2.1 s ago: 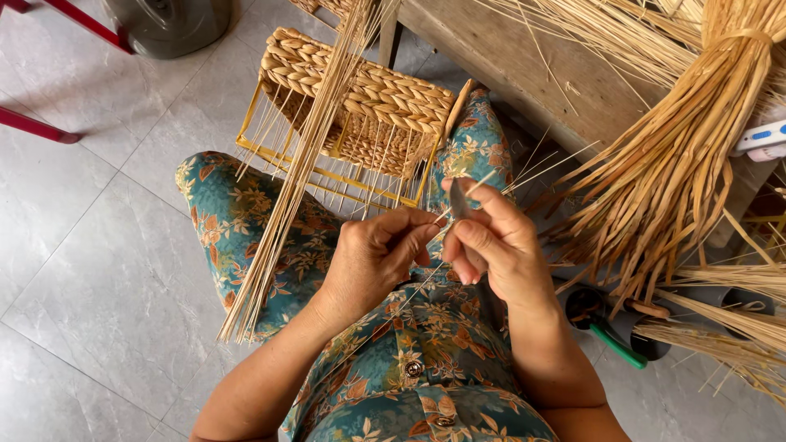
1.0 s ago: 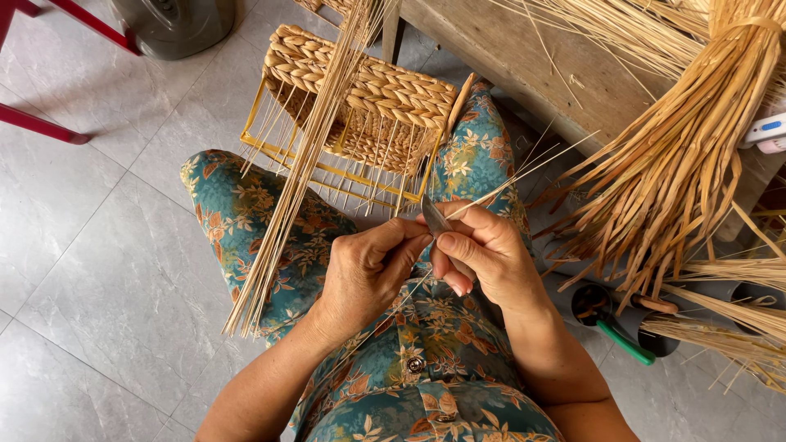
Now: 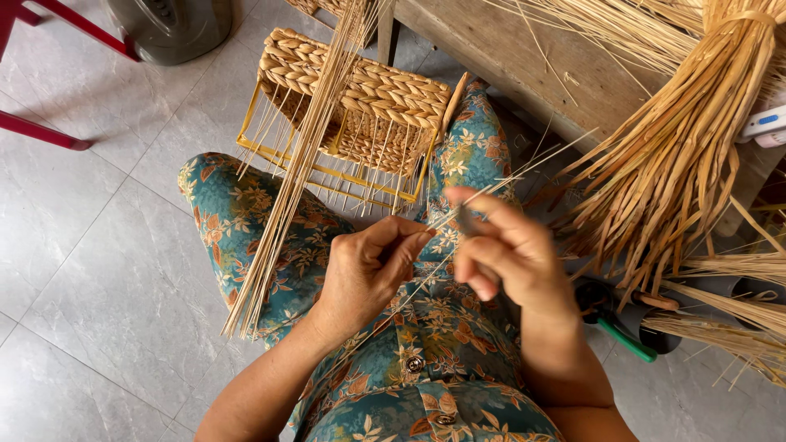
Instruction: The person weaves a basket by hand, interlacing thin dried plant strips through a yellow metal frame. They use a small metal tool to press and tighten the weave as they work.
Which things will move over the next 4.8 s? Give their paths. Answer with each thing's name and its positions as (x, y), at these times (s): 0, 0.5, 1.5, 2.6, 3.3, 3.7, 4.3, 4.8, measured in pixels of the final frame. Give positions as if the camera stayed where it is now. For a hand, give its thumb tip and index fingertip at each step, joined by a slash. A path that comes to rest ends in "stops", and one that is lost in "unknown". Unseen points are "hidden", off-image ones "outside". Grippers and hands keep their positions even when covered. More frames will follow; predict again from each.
knife with dark handle: (474, 246) (451, 248) (446, 240) (451, 210) (533, 160) (446, 214) (572, 165) (442, 243)
thin dried plant strip: (445, 220) (446, 205) (451, 194) (450, 171) (412, 173) (453, 172) (418, 209) (450, 202)
left hand: (423, 239)/(425, 239) (396, 248)/(402, 247) (388, 246)/(392, 243) (368, 237)/(369, 232) (347, 231)/(352, 227) (371, 238)/(378, 230) (341, 246)/(346, 247) (393, 249)/(394, 247)
right hand: (479, 234)/(462, 195) (438, 231)/(424, 215) (439, 221)/(426, 203) (445, 198)/(435, 179) (528, 165)/(522, 130) (433, 204)/(421, 182) (572, 153)/(568, 137) (435, 233)/(420, 208)

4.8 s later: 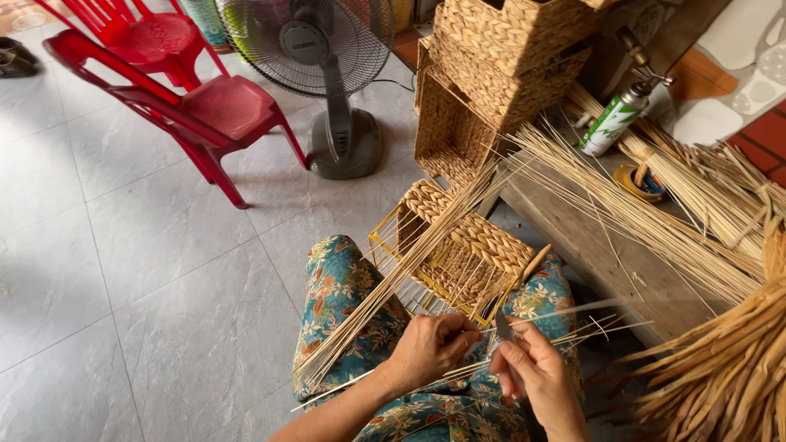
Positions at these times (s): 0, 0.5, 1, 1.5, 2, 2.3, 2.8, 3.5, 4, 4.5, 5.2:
knife with dark handle: (511, 356) (647, 398) (517, 364) (619, 387) (570, 371) (530, 362) (529, 361) (673, 410) (662, 403) (632, 382) (530, 361)
thin dried plant strip: (528, 320) (511, 331) (566, 315) (539, 338) (587, 310) (591, 316) (557, 310) (539, 301) (566, 312) (574, 305) hidden
left hand: (474, 338)/(473, 339) (424, 346)/(426, 346) (466, 343)/(468, 349) (436, 350)/(442, 353) (464, 346)/(469, 355) (478, 349)/(476, 349) (472, 345)/(470, 358) (446, 341)/(450, 345) (523, 393)/(512, 330) (500, 387)/(513, 346) (416, 276)/(404, 269)
right hand: (508, 344)/(499, 321) (672, 347)/(672, 327) (513, 349)/(506, 322) (630, 344)/(623, 328) (569, 357)/(563, 323) (520, 344)/(513, 332) (521, 338)/(516, 337) (698, 363)/(698, 351) (682, 358)/(676, 345) (641, 341)/(633, 328) (533, 316)/(517, 309)

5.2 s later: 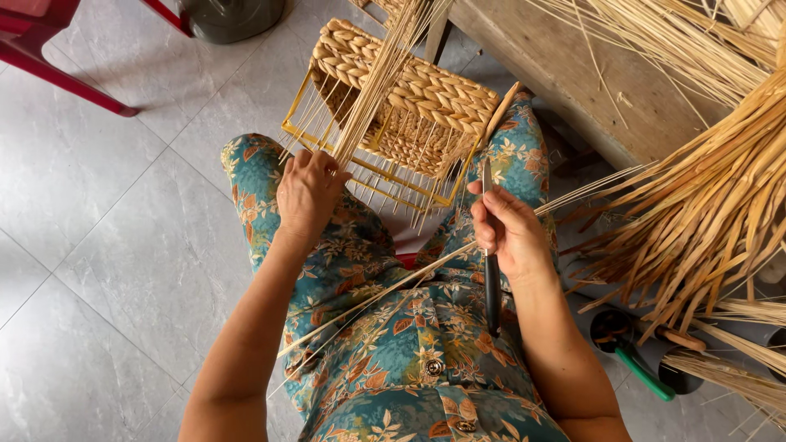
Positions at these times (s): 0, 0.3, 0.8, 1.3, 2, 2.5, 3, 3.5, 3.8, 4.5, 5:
knife with dark handle: (490, 246) (448, 261) (459, 262) (451, 262) (559, 233) (510, 264) (464, 279) (477, 279) (497, 271) (490, 267) (555, 257)
thin dried plant strip: hidden (361, 108) (363, 119) (509, 163) (436, 239) (471, 195) (515, 201) (518, 215) (493, 224) (459, 245) (433, 262)
left hand: (348, 174)/(332, 167) (337, 164)/(327, 167) (326, 188)/(335, 184) (403, 251)/(407, 254) (362, 273)/(363, 276) (395, 254)/(404, 258) (431, 258)/(435, 254) (418, 272)/(418, 269) (400, 279)/(402, 276) (411, 274)/(416, 271) (391, 285)/(395, 282)
right hand: (490, 195)/(472, 189) (441, 240)/(419, 228) (445, 240)/(427, 233) (434, 239)/(422, 203) (567, 198)/(553, 188) (509, 243)/(501, 199) (452, 263)/(435, 241) (466, 258)/(446, 243) (485, 247)/(465, 232) (482, 247)/(463, 233) (555, 225)/(539, 212)

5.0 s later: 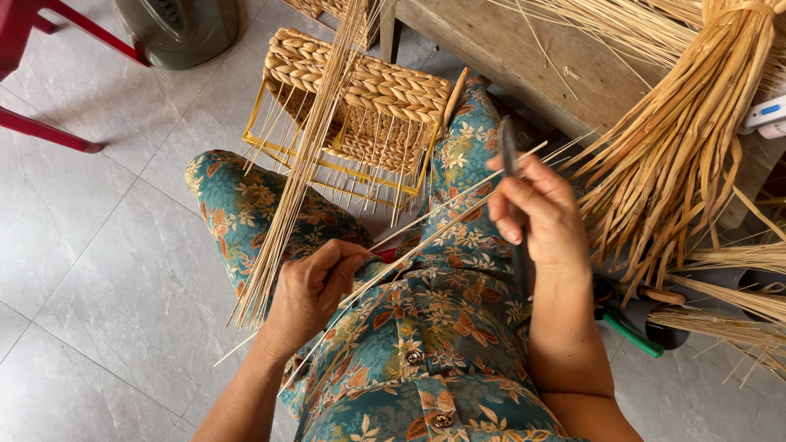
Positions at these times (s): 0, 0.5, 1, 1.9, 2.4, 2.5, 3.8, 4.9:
knife with dark handle: (516, 211) (460, 237) (505, 208) (446, 231) (475, 226) (496, 215) (417, 252) (433, 234)
thin dried plant strip: (399, 232) (403, 219) (397, 233) (440, 181) (450, 174) (444, 186) (442, 189) (434, 190)
left hand: (360, 261)/(364, 257) (374, 243)/(380, 243) (365, 258)/(372, 254) (354, 254)/(363, 245) (333, 255)/(341, 247) (324, 257)/(333, 251) (378, 250)/(383, 245) (363, 252)/(370, 245)
right hand: (511, 180)/(495, 170) (451, 228)/(436, 189) (497, 177)/(482, 160) (433, 219)/(416, 205) (462, 201)/(456, 207) (488, 189)/(479, 190) (408, 246)/(389, 227) (415, 227)/(399, 216)

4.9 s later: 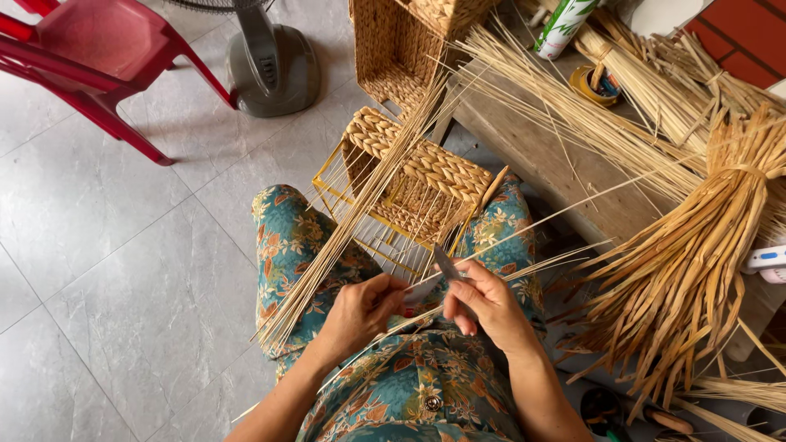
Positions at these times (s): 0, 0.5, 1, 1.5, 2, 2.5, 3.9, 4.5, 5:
knife with dark handle: (464, 295) (477, 299) (497, 299) (458, 298) (541, 288) (450, 306) (528, 291) (505, 292) (465, 306)
thin dried plant strip: (473, 257) (440, 279) (424, 244) (524, 214) (451, 266) (465, 257) (416, 276) (451, 265) (476, 258)
left hand: (400, 297)/(407, 292) (395, 307)/(400, 309) (388, 289)/(395, 288) (408, 293)/(412, 295) (378, 303)/(385, 305) (408, 290)/(411, 292) (381, 296)/(388, 298) (388, 298)/(394, 297) (405, 293)/(409, 293)
right hand: (450, 285)/(437, 273) (467, 277)/(452, 267) (493, 278)/(484, 247) (446, 281)/(434, 270) (544, 248)/(539, 223) (438, 292)/(421, 271) (532, 250)/(527, 221) (499, 259)/(486, 238) (455, 288)/(441, 262)

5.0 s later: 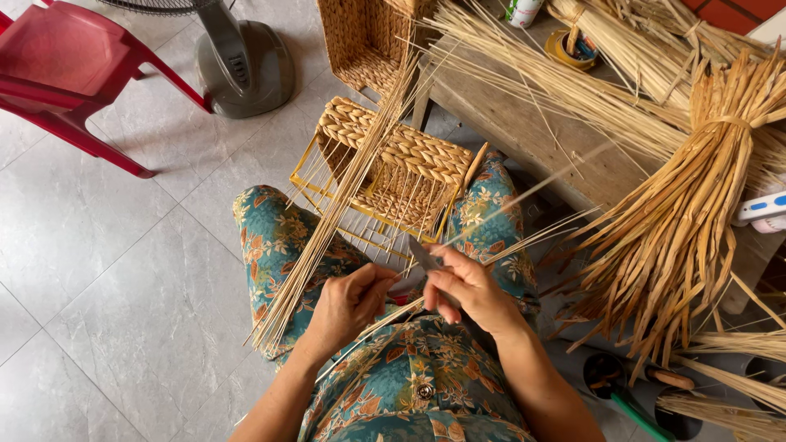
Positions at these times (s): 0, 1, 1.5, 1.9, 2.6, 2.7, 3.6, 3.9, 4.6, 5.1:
knife with dark handle: (448, 289) (457, 282) (479, 260) (500, 264) (518, 251) (503, 255) (487, 258) (435, 283) (479, 266) (450, 285)
thin dried plant strip: (454, 239) (413, 248) (427, 237) (429, 240) (428, 236) (423, 229) (404, 236) (457, 210) (479, 212) (467, 232)
left hand: (387, 282)/(391, 281) (384, 272)/(382, 266) (357, 283)/(363, 291) (352, 283)/(359, 291) (352, 276)/(360, 283) (361, 270)/(368, 276) (362, 270)/(365, 278) (375, 267)/(384, 285) (350, 285)/(362, 293) (351, 286)/(361, 292)
right hand: (437, 272)/(421, 247) (441, 255)/(428, 233) (472, 231)/(461, 213) (494, 235)/(487, 205) (516, 213)/(512, 186) (500, 221)/(493, 192) (479, 228)/(467, 202) (417, 262)/(401, 249) (473, 236)/(458, 220) (441, 266)/(425, 245)

